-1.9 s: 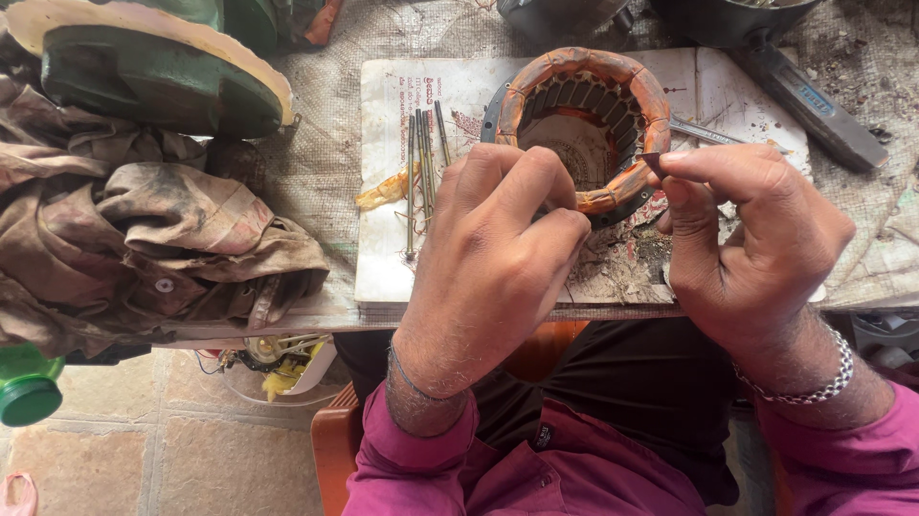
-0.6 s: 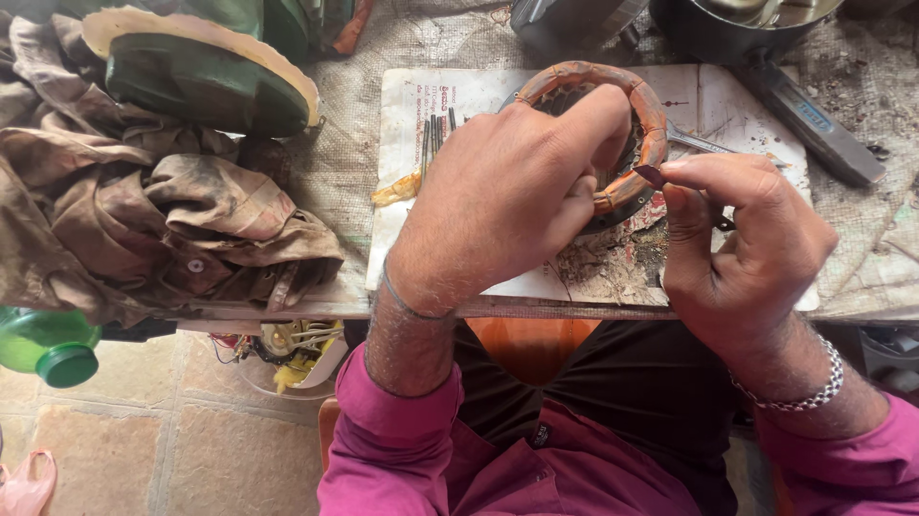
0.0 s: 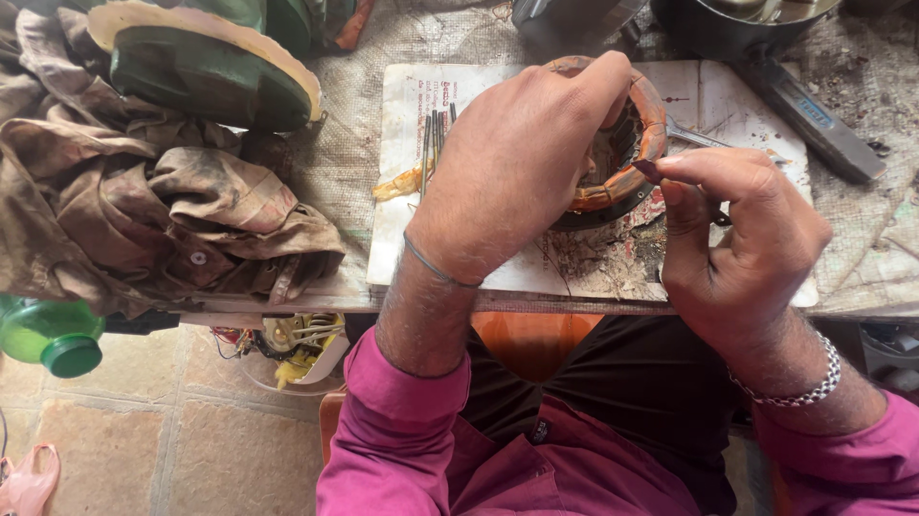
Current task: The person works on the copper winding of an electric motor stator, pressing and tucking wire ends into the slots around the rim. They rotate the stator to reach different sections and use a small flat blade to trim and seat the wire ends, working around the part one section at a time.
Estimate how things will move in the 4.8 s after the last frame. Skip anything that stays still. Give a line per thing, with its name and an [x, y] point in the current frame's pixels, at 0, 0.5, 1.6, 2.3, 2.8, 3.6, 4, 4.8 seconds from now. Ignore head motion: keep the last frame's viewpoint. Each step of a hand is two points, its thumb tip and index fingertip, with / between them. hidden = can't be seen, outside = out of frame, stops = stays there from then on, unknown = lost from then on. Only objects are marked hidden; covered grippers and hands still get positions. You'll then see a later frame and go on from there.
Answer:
small flat blade: [658, 175] [683, 185] hidden hidden hidden hidden [664, 211] hidden
left hand: [598, 128]/[607, 91] [585, 238]/[587, 178] [562, 236]/[566, 219] [555, 221]/[561, 207] [561, 224]/[578, 203] [570, 240]/[560, 225] [564, 233]/[563, 228] [561, 232]/[553, 212]
right hand: [662, 172]/[681, 169] [669, 178]/[683, 140] [629, 222]/[625, 208] [623, 233]/[615, 218] [643, 248]/[611, 216] [627, 235]/[618, 223] [620, 245]/[612, 227] [633, 236]/[607, 211]

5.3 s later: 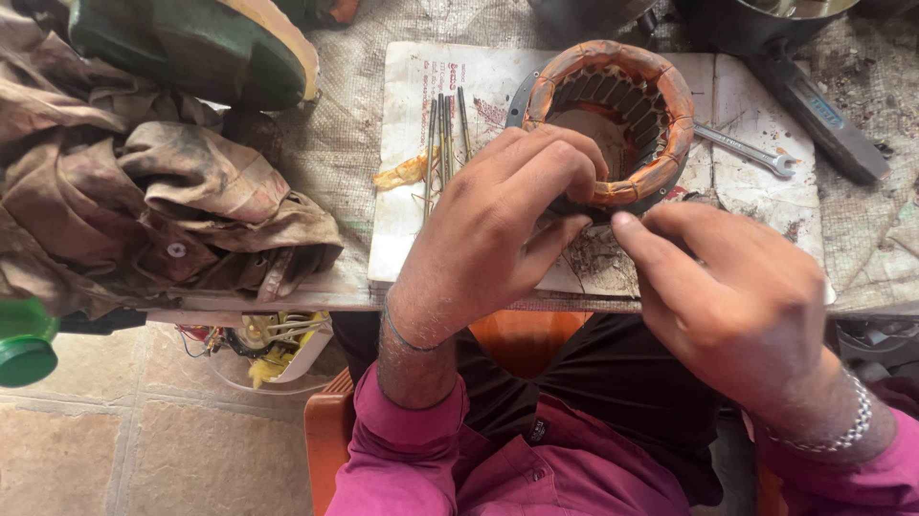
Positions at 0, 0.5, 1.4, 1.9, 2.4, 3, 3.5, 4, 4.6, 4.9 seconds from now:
small flat blade: hidden [673, 203] [696, 230] [727, 168] [720, 176] [689, 165] [694, 168] [711, 164] [700, 200] [690, 202]
left hand: [580, 226]/[576, 193] [586, 236]/[607, 189] [595, 251]/[597, 216] [628, 256]/[613, 246] [648, 183]/[626, 177] [612, 233]/[638, 192] [641, 212]/[639, 182] [648, 202]/[633, 178] [618, 209]/[626, 184] [614, 210]/[625, 186]
right hand: [650, 246]/[626, 217] [662, 220]/[666, 201] [640, 232]/[639, 213] [725, 168]/[743, 151] [714, 178]/[727, 176] [682, 177]/[708, 162] [676, 182]/[705, 164] [660, 204]/[672, 169] [662, 216]/[679, 197] [638, 213]/[666, 191]

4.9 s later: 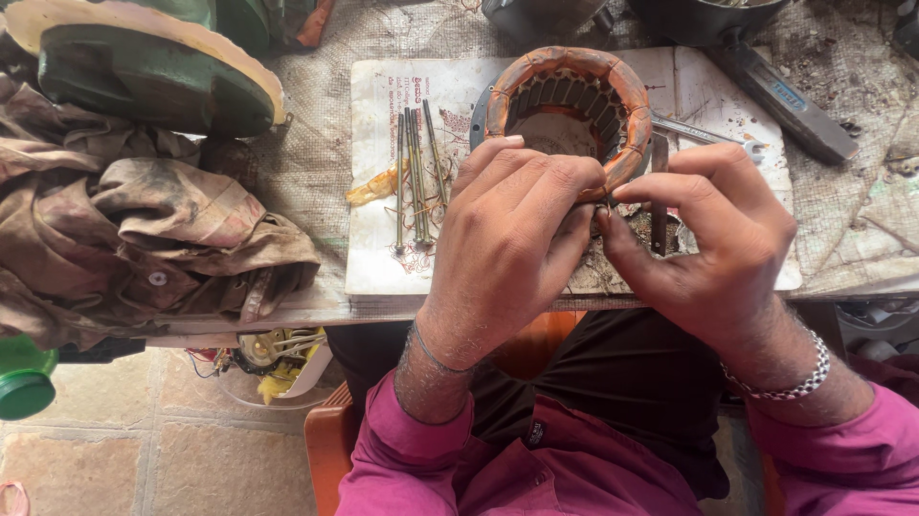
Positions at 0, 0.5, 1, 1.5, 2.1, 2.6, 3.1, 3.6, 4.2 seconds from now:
small flat blade: [659, 196] [677, 190] [658, 202] [671, 170] [702, 154] [729, 140] [659, 136] [656, 180] [560, 219]
left hand: [582, 210]/[588, 186] [585, 211]/[596, 178] [590, 210]/[605, 170] [593, 215]/[606, 172] [590, 217]/[607, 175] [610, 203]/[615, 178] [588, 219]/[581, 222] [504, 215]/[487, 216] [512, 240]/[504, 232]
right hand: [610, 210]/[633, 187] [626, 197]/[647, 186] [621, 201]/[631, 193] [618, 209]/[637, 180] [597, 208]/[625, 179] [692, 168]/[686, 134] [674, 182]/[629, 140] [639, 200]/[679, 162] [585, 232]/[581, 214]

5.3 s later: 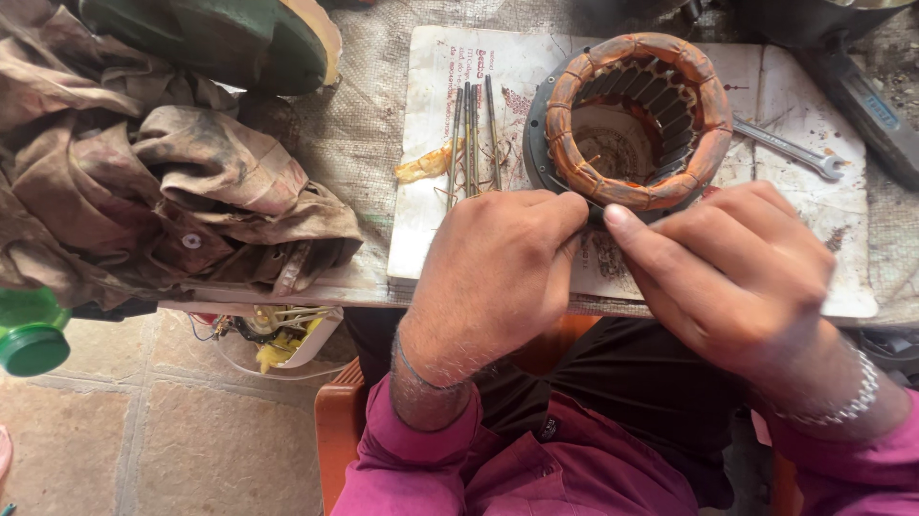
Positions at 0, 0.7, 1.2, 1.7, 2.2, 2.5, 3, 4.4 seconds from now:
small flat blade: hidden hidden hidden [638, 168] [648, 168] [674, 153] [695, 184] [697, 216]
left hand: [570, 235]/[560, 237] [567, 232]/[551, 230] [565, 250]/[558, 244] [539, 185]/[557, 142] [559, 191]/[607, 158] [560, 190]/[603, 144] [612, 193]/[618, 163] [627, 209]/[639, 170]
right hand: [635, 240]/[617, 212] [629, 242]/[609, 211] [641, 235]/[645, 216] [660, 204]/[680, 184] [662, 202]/[687, 179] [677, 182]/[695, 144] [702, 194]/[721, 183] [666, 208]/[681, 189]

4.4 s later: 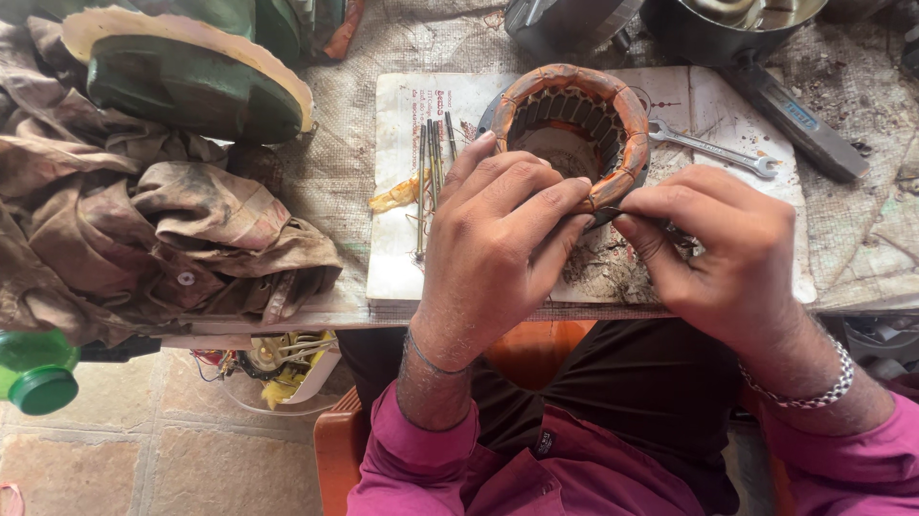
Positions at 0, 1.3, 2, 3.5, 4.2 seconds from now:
small flat blade: [646, 224] [668, 222] [652, 229] [615, 212] [630, 210]
right hand: [619, 219]/[628, 201] [620, 214]/[626, 198] [627, 217]/[639, 204] [623, 215]/[632, 200] [636, 210]/[647, 199]

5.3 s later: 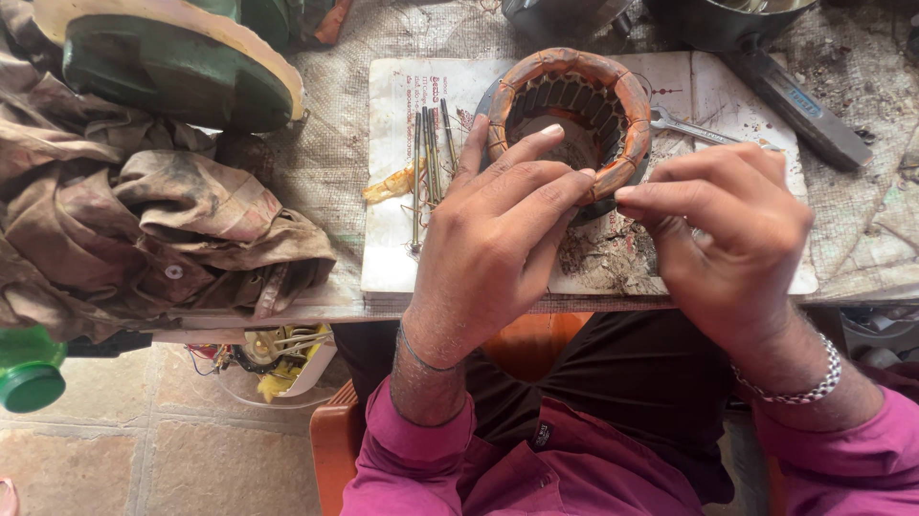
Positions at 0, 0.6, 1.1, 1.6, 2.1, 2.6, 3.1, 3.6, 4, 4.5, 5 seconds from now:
small flat blade: hidden [665, 216] [672, 205] [679, 194] [686, 183] [622, 202] [690, 176] [707, 171] [696, 176] [686, 168] [692, 145]
left hand: [559, 214]/[591, 176] [539, 229]/[596, 177] [544, 222]/[602, 174] [549, 222]/[597, 176] [566, 218]/[593, 179] [598, 212]/[588, 186] [598, 209]/[593, 177] [594, 206]/[595, 154] [595, 203]/[590, 162] [601, 202]/[600, 160] [600, 174]/[583, 170]
right hand: [634, 199]/[629, 192] [629, 218]/[619, 215] [668, 182]/[628, 178] [658, 183]/[632, 179] [648, 195]/[630, 179] [633, 213]/[626, 195] [666, 185]/[673, 155] [673, 178]/[676, 129] [662, 188]/[671, 152] [655, 179]/[656, 138] [694, 151]/[697, 124]

